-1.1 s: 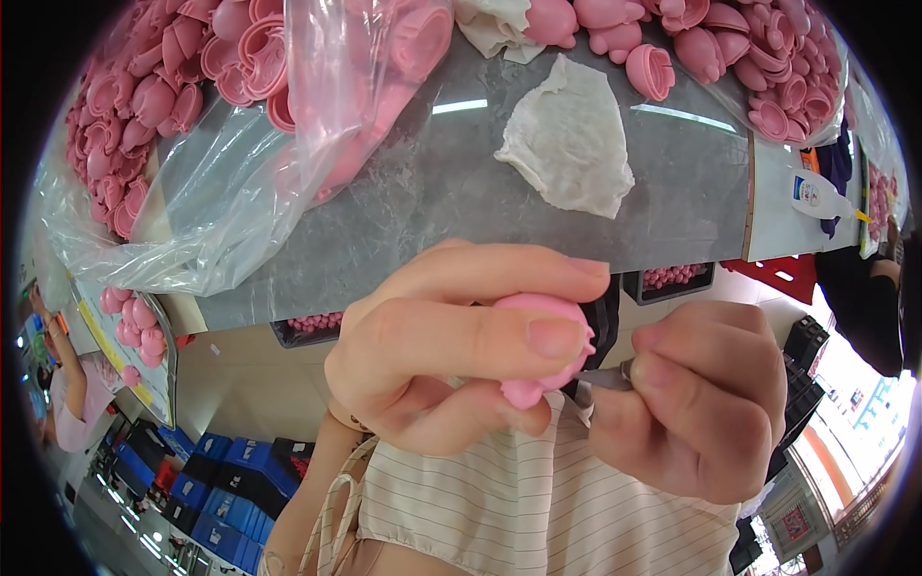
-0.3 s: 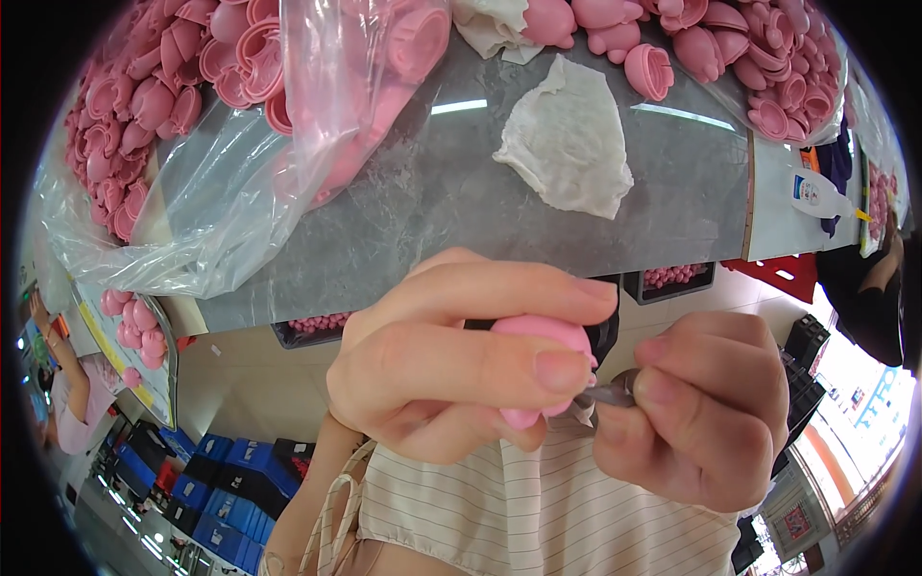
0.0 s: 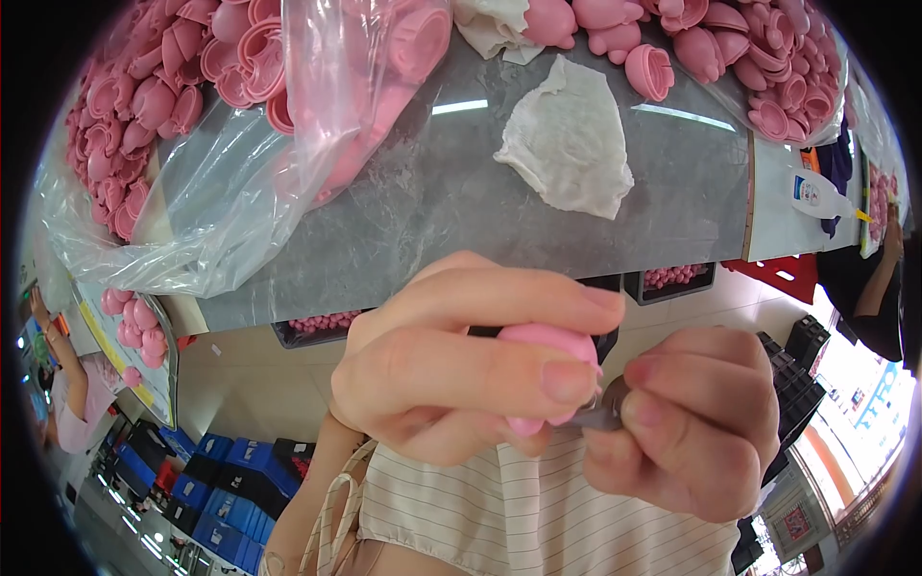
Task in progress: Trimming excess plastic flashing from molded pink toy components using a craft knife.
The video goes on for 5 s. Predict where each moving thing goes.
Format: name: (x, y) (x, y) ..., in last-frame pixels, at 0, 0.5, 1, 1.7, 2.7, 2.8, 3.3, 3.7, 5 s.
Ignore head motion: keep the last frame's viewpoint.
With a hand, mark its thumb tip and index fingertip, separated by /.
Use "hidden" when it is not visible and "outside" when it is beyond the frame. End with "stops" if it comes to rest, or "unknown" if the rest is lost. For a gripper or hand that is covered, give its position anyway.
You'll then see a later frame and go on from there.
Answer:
pink molded plastic toy part: (547, 374) (541, 364) (543, 371) (543, 357) (536, 357) (537, 355) (540, 354) (522, 365) (509, 385)
small metal craft knife: (602, 413) (615, 392) (612, 401) (608, 394) (604, 394) (615, 380) (616, 385) (622, 377) (599, 387)
left hand: (552, 448)/(555, 384) (550, 442)/(543, 374) (556, 441)/(555, 383) (551, 432)/(546, 366) (552, 434)/(541, 369) (551, 431)/(540, 367) (546, 433)/(539, 336) (456, 491)/(534, 291) (398, 402)/(528, 325)
right hand: (594, 423)/(658, 407) (604, 395)/(669, 378) (596, 409)/(664, 392) (598, 397)/(663, 381) (593, 398)/(656, 380) (599, 390)/(668, 371) (604, 387)/(668, 369) (620, 382)/(674, 359) (601, 394)/(662, 369)

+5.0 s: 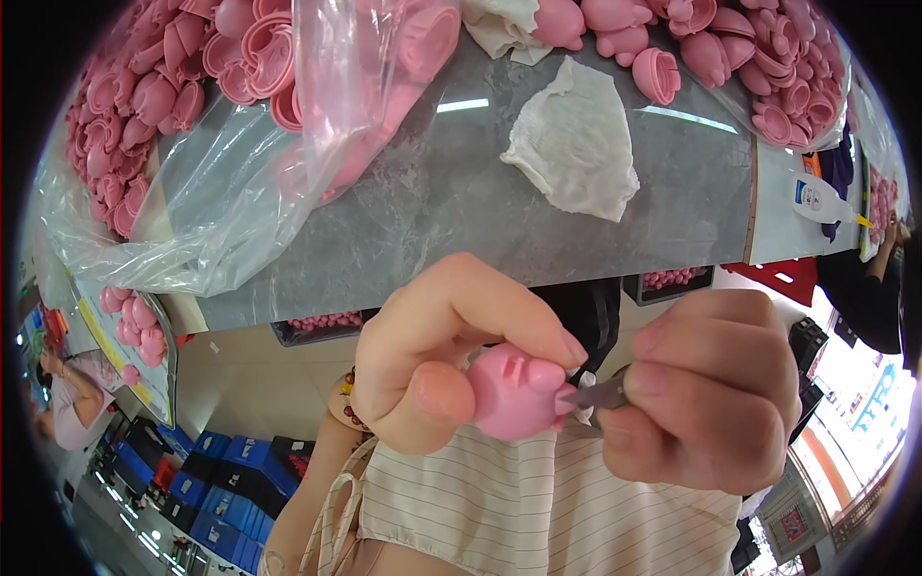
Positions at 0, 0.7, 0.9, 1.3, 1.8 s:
small metal craft knife: (605, 393) (590, 415) (587, 410) (581, 401) (588, 408)
left hand: (403, 411)/(534, 330) (405, 436)/(539, 354) (404, 443)/(537, 353) (401, 436)/(538, 339) (408, 443)/(545, 345)
right hand: (607, 401)/(668, 376) (587, 420)/(653, 403) (566, 419)/(632, 407) (562, 396)/(617, 413) (570, 403)/(629, 411)

